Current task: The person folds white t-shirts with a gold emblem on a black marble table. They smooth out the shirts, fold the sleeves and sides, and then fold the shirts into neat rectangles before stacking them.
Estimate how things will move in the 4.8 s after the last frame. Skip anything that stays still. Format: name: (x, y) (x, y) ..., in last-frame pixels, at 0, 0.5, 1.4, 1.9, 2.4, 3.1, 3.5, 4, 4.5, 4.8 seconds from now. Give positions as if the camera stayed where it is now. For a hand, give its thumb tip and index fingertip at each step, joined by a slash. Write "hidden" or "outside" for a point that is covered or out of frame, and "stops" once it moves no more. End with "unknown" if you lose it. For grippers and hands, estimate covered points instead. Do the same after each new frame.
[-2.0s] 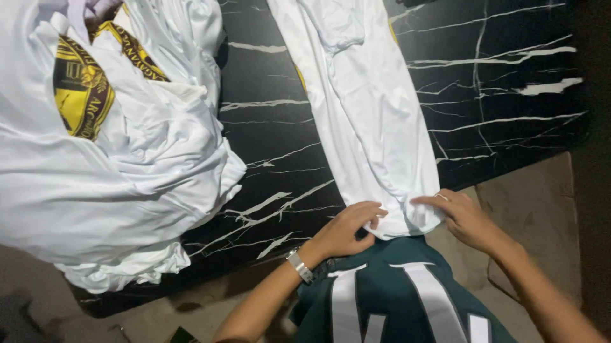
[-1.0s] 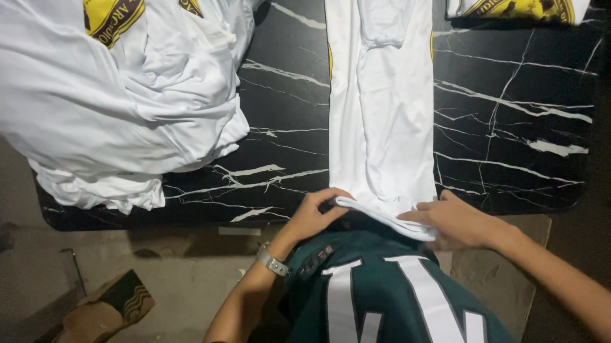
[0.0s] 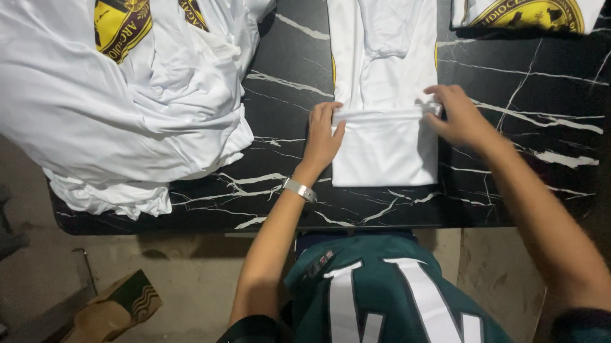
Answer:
white t-shirt with gold emblem: (385, 88) (380, 93) (372, 93) (372, 85) (375, 83) (373, 87) (372, 98) (370, 102) (372, 84) (372, 78)
left hand: (344, 124)/(339, 106) (340, 194)/(357, 174) (336, 139)/(340, 134) (331, 103)/(326, 88) (340, 185)/(339, 174) (336, 182)/(344, 163) (339, 188)/(339, 180) (326, 162)/(330, 154) (314, 58)/(316, 52) (308, 54)/(299, 43)
right hand: (423, 125)/(422, 102) (414, 197)/(396, 165) (440, 131)/(420, 118) (415, 96)/(415, 83) (402, 181)/(404, 162) (430, 182)/(409, 149) (430, 177)/(422, 166) (447, 157)/(435, 143) (421, 38)/(412, 30) (418, 31)/(411, 23)

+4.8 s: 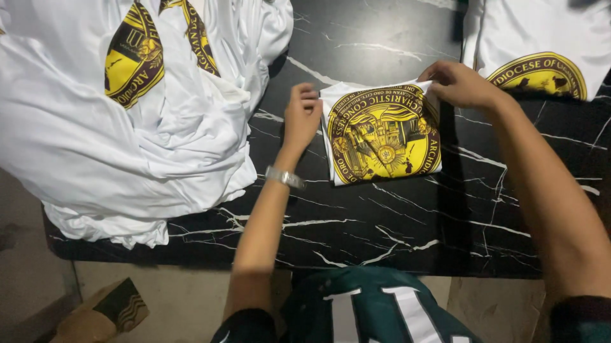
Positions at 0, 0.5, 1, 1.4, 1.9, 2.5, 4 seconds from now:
white t-shirt with gold emblem: (382, 131) (383, 134) (381, 136) (378, 135) (383, 139) (417, 126) (391, 139)
left hand: (321, 104)/(313, 92) (338, 182)/(334, 183) (381, 156)/(375, 130) (349, 120)/(335, 93) (353, 125)/(329, 124) (352, 144)/(358, 126) (353, 149)/(336, 154)
right hand: (430, 92)/(424, 82) (439, 147)/(443, 147) (401, 138)/(415, 110) (387, 121)/(400, 90) (420, 131)/(425, 126) (458, 155)/(459, 134) (441, 157)/(441, 159)

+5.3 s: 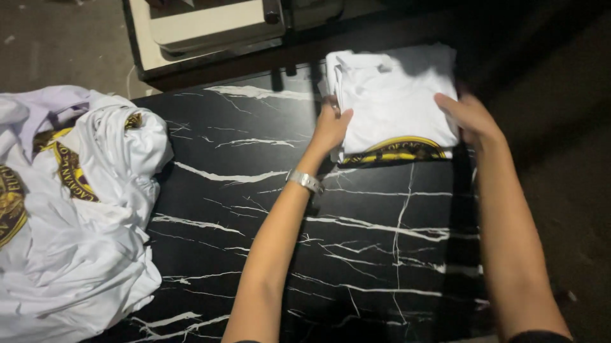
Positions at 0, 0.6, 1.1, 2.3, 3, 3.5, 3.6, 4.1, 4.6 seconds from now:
white t-shirt with gold emblem: (393, 100) (362, 105) stops
white t-shirt with gold emblem: (24, 281) (24, 281) (24, 281) outside (150, 295) (250, 265) (261, 219) (261, 137) (272, 202)
left hand: (351, 111)/(338, 105) (280, 212)/(271, 200) (160, 273)/(146, 255) outside outside outside outside (37, 296)/(58, 261) (218, 311)/(238, 289)
right hand: (436, 99)/(439, 101) (365, 126)/(390, 101) (247, 209)/(263, 173) (112, 320)/(125, 276) outside unknown

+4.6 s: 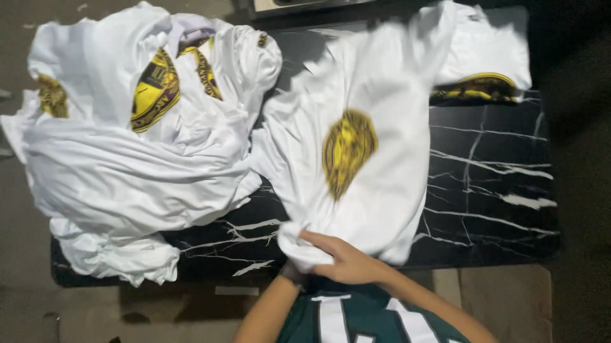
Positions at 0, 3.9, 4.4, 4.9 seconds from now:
white t-shirt with gold emblem: (348, 152) (381, 247) (391, 210) (393, 194)
left hand: (300, 227)/(315, 216) (11, 231)/(19, 218) (185, 149)/(178, 140) (225, 114)/(216, 108)

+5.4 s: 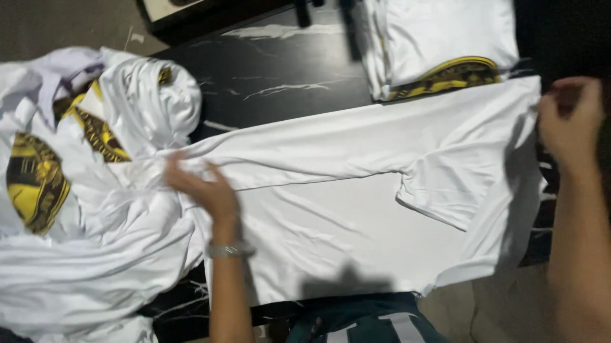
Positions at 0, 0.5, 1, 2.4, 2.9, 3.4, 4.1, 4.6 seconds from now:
white t-shirt with gold emblem: (368, 195) (384, 196) (384, 185) (378, 173) (372, 178) (371, 152) stops
left hand: (216, 165)/(191, 151) (428, 205)/(445, 191) (428, 180)/(443, 164) (259, 255)/(225, 252) (234, 283)/(223, 277) (206, 211)/(200, 203) (203, 187)/(187, 181) (214, 190)/(192, 182)
right hand: (547, 107)/(557, 99) (460, 218)/(494, 201) (506, 196)/(524, 179) (510, 241)/(503, 234) (520, 252)/(528, 258) unknown

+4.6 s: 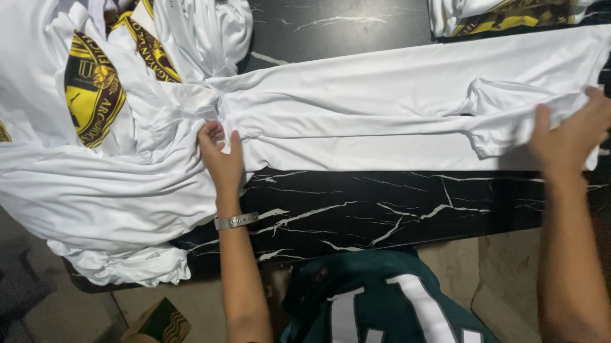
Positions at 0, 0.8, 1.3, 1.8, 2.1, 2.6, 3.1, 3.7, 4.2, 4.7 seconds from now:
white t-shirt with gold emblem: (406, 110) (402, 104) (399, 100) (398, 102) (401, 96) (398, 103) (421, 104) stops
left hand: (237, 134)/(216, 124) (244, 153)/(237, 142) (246, 101)/(225, 102) (241, 107)/(229, 86) (249, 111)/(242, 87) (255, 120)/(240, 93) (352, 132)/(341, 84) (278, 85)/(276, 80) (327, 71)/(329, 59) (360, 73)/(360, 61)
right hand: (539, 114)/(574, 98) (354, 173)/(361, 138) (335, 106)/(336, 88) (322, 99)/(328, 78) (285, 121)/(290, 96) (254, 132)/(258, 108) (346, 117)/(342, 107) (353, 142)/(363, 91) (366, 157)/(402, 113) (378, 160)/(405, 131)

